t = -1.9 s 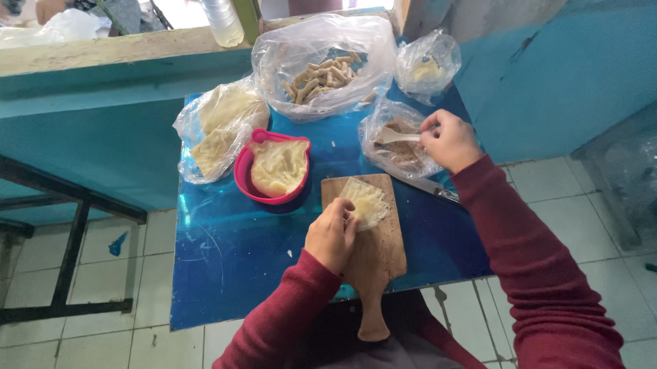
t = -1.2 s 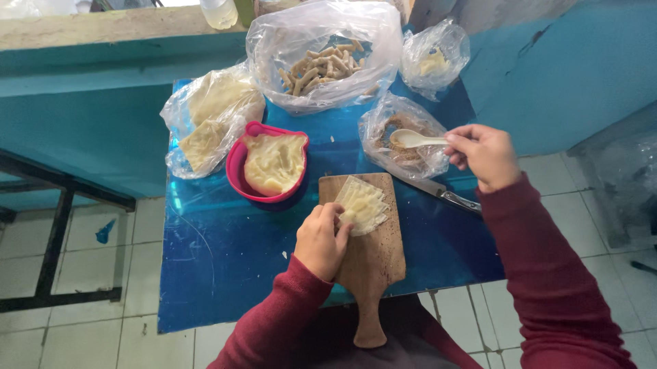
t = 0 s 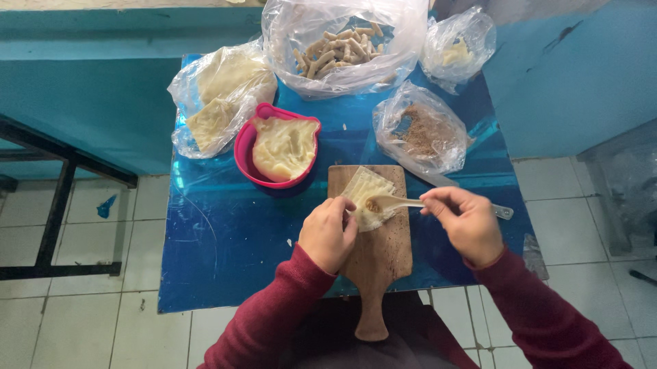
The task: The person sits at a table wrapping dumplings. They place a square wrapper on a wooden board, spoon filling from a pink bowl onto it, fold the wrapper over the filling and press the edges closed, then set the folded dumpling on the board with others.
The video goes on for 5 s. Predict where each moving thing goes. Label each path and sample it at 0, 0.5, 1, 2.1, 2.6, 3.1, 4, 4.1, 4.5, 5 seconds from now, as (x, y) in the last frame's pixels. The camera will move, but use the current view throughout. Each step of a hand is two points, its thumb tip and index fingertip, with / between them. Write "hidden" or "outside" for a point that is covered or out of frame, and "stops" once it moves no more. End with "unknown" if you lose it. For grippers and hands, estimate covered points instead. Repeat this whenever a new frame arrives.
white plastic spoon: (396, 203) (386, 212) (434, 151) stops
pale square dumpling wrapper: (368, 204) (368, 204) (372, 204) (371, 216) (370, 212) (366, 214) (368, 217) (370, 219) (369, 215) (367, 214)
left hand: (353, 218)/(351, 209) (352, 217)/(350, 206) (364, 214)/(368, 193) (362, 225)/(371, 217) (365, 221)/(367, 216) (359, 219)/(359, 215) (354, 227)/(360, 224) (356, 230)/(360, 227) (353, 225)/(358, 220) (351, 221)/(358, 219)
right hand: (429, 202)/(423, 198) (431, 229)/(417, 218) (433, 181)/(454, 159) (388, 229)/(381, 216) (377, 221)/(381, 217) (379, 218)/(373, 213) (379, 226)/(375, 223) (379, 231)/(376, 225) (377, 220)/(375, 218) (376, 221)/(372, 218)

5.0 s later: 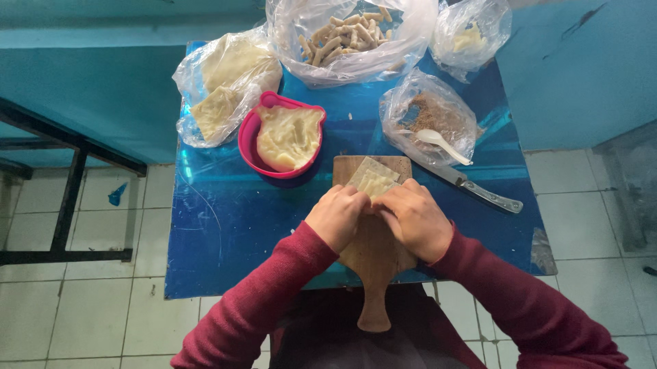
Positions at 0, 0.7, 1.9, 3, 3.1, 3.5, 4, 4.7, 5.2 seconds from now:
white plastic spoon: (441, 145) (441, 145) (441, 145) (446, 147) (445, 149) (447, 134) (450, 141) (389, 196) (461, 133)
left hand: (356, 212)/(364, 210) (357, 213)/(362, 206) (363, 210)/(351, 196) (370, 204)/(361, 197) (366, 201)/(357, 195) (359, 204)/(352, 199) (359, 209)/(341, 205) (358, 208)/(347, 204) (360, 211)/(355, 207)
right hand: (382, 212)/(377, 209) (383, 210)/(380, 205) (379, 205)/(378, 196) (448, 153)/(454, 146) (451, 161)/(454, 149) (458, 136)/(454, 130) (467, 140)/(460, 140) (421, 213)/(399, 195) (474, 129)/(479, 130)

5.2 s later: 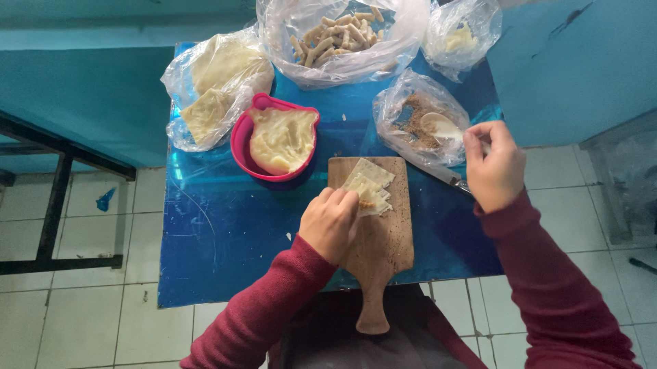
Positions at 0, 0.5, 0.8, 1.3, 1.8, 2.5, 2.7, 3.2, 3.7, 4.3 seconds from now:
white plastic spoon: (454, 132) (431, 137) stops
left hand: (355, 212)/(350, 207) (366, 209)/(357, 192) (365, 208)/(365, 198) (365, 209)/(372, 197) (364, 218)/(369, 208) (359, 214)/(365, 206) (366, 213)/(366, 203) (355, 204)/(358, 197) (351, 208)/(355, 199) (348, 207)/(353, 200)
right hand: (466, 128)/(471, 129) (386, 211)/(392, 206) (385, 208)/(390, 202) (384, 203)/(385, 192) (379, 203)/(381, 193) (379, 211)/(375, 202) (379, 203)/(378, 197) (375, 199)/(375, 193) (374, 199)/(370, 196) (374, 201)/(371, 197)

